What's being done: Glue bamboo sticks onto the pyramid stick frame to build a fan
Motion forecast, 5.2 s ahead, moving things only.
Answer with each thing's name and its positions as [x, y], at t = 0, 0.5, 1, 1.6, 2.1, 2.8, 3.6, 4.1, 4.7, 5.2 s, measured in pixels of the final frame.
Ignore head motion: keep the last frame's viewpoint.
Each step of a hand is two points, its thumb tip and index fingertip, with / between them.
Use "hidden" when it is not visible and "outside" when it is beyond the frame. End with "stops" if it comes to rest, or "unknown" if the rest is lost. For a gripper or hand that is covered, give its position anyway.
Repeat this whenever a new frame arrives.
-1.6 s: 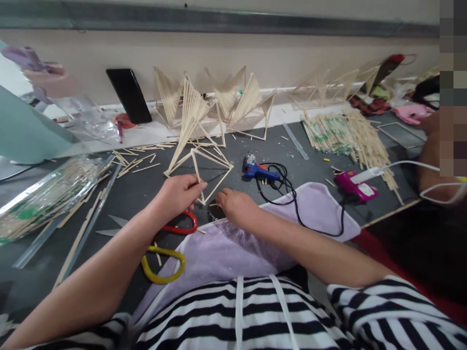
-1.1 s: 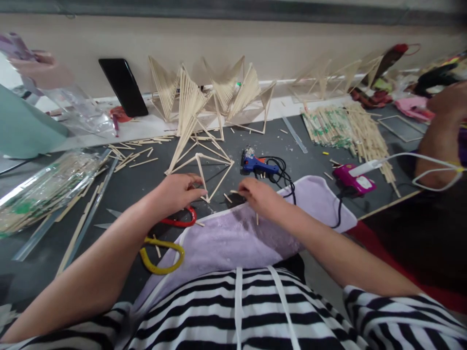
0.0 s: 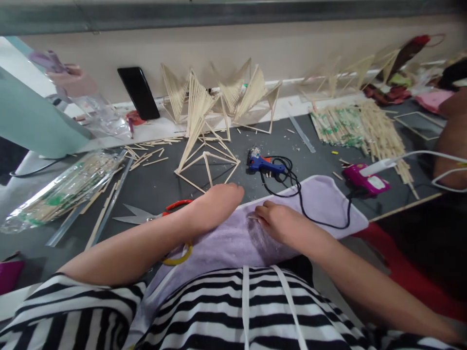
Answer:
long bamboo stick: [102, 214] [102, 214] [102, 214] [102, 214] [102, 214] [102, 214] [102, 214] [102, 214] [102, 214] [68, 251]
short bamboo offcut: [255, 216] [250, 204] hidden hidden hidden hidden hidden hidden hidden hidden
left hand: [230, 199]/[235, 203] [231, 213]/[227, 218] [112, 176]/[118, 178] [174, 173]/[182, 167] [180, 173]/[182, 172] [177, 178]/[178, 176] [202, 126]/[201, 131] [142, 142]/[142, 146] [97, 223]/[97, 225] [102, 214]/[99, 215]
right hand: [260, 218]/[259, 221] [257, 209]/[257, 213] [196, 183]/[186, 181] [235, 172]/[236, 151] [232, 178]/[236, 154] [232, 181]/[233, 156] [234, 182]/[231, 157] [232, 179]/[233, 155] [237, 176]/[241, 148] [238, 175]/[241, 148]

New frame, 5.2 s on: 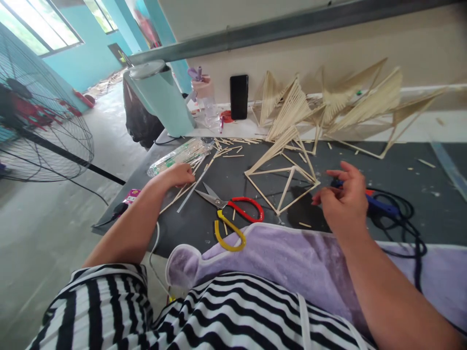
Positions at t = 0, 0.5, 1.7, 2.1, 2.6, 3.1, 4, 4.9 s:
long bamboo stick: [177, 197] [178, 195] [226, 155] [265, 112] [326, 128] [317, 126] [292, 139] [281, 151]
left hand: [192, 181]/[190, 181] [182, 196]/[180, 195] [239, 150]/[238, 149] [268, 117]/[270, 125] [296, 157]/[286, 165] [276, 153]/[272, 158] [248, 154]/[248, 155] [248, 173]/[244, 173]
right hand: [321, 193]/[339, 164] [322, 193]/[340, 163] [328, 188]/[344, 163] [339, 179]/[336, 170] [377, 93]/[353, 107] [385, 78]/[361, 105] [315, 116]/[319, 125] [292, 135]/[296, 139]

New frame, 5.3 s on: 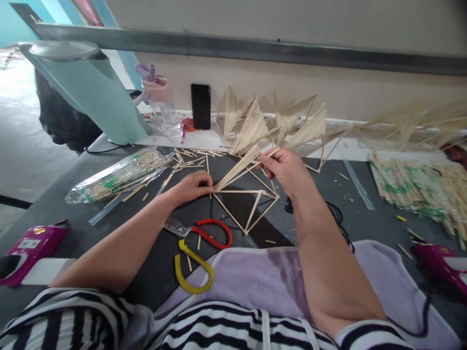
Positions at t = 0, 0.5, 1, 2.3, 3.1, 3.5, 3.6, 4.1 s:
left hand: [214, 191]/[209, 191] [214, 188]/[210, 190] [215, 190]/[210, 191] [218, 191]/[212, 191] [215, 189]/[211, 191] [215, 190]/[212, 192] [215, 191]/[213, 192] [213, 182]/[212, 180]
right hand: [257, 156]/[260, 160] [261, 151]/[263, 156] [257, 156]/[258, 160] [263, 151]/[265, 157] [261, 151]/[266, 159] [263, 152]/[267, 159] [264, 154]/[266, 159] [273, 146]/[274, 153]

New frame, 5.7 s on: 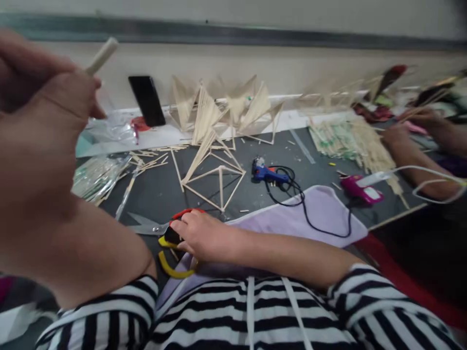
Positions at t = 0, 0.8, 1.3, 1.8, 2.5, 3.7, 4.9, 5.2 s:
scissors with red and yellow handles: [168, 233] [237, 204] [290, 130] [237, 144] [234, 147] [237, 151] stops
long bamboo stick: hidden hidden [212, 125] [195, 109] [203, 121] [202, 121] [204, 118] [208, 113]
right hand: [181, 245]/[177, 231] [271, 210]/[249, 194] [291, 159]/[269, 131] [228, 146]/[224, 136] [233, 149]/[226, 134] [236, 156]/[232, 146] [232, 158]/[232, 148] [236, 155]/[238, 147]

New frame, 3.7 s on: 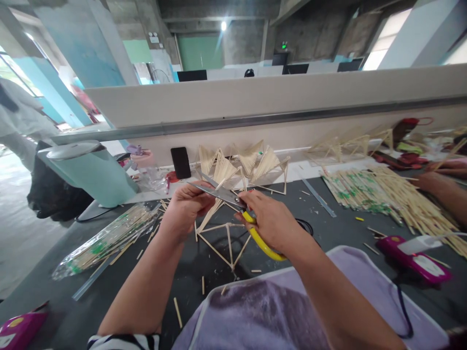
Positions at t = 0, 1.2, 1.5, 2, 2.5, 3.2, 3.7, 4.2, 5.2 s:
scissors with red and yellow handles: [244, 207] [244, 210] [246, 207] [247, 210] [244, 208] [242, 211] [246, 213] [246, 216] [249, 217]
left hand: [218, 194]/[213, 196] [217, 195]/[212, 199] [222, 189]/[218, 192] [217, 198]/[213, 198] [221, 191]/[219, 192] [216, 194]/[210, 200] [216, 201]/[210, 203] [210, 202]/[208, 205] [214, 202]/[211, 208]
right hand: [241, 214]/[238, 204] [237, 217]/[237, 208] [241, 214]/[243, 205] [237, 219]/[241, 209] [239, 217]/[241, 206] [234, 223]/[238, 209] [240, 225]/[243, 211] [238, 225]/[240, 214] [241, 225]/[244, 216]

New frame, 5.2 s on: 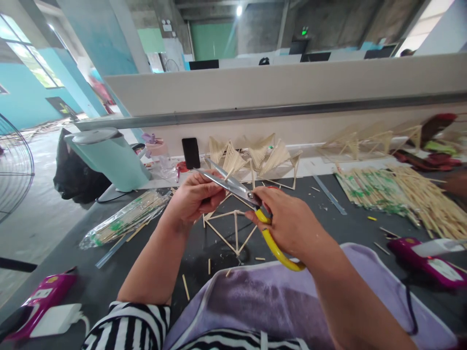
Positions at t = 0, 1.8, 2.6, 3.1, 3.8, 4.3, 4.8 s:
scissors with red and yellow handles: [257, 204] [205, 270] stops
blue hot glue gun: hidden [296, 222] [296, 222] [296, 222] [296, 222] [296, 222] [285, 214]
long bamboo stick: [221, 184] [216, 208] [183, 204] [188, 210] [211, 179] [212, 156] [210, 156]
left hand: [225, 185]/[222, 192] [212, 211]/[208, 219] [226, 210]/[225, 214] [227, 202]/[226, 208] [207, 160]/[206, 162] [230, 173]/[230, 173] unknown
right hand: [249, 211]/[252, 203] [230, 264]/[235, 263] [247, 215]/[240, 214] [246, 213]/[244, 217] [232, 224]/[228, 217] [272, 190]/[268, 194] [295, 224]/[287, 212]

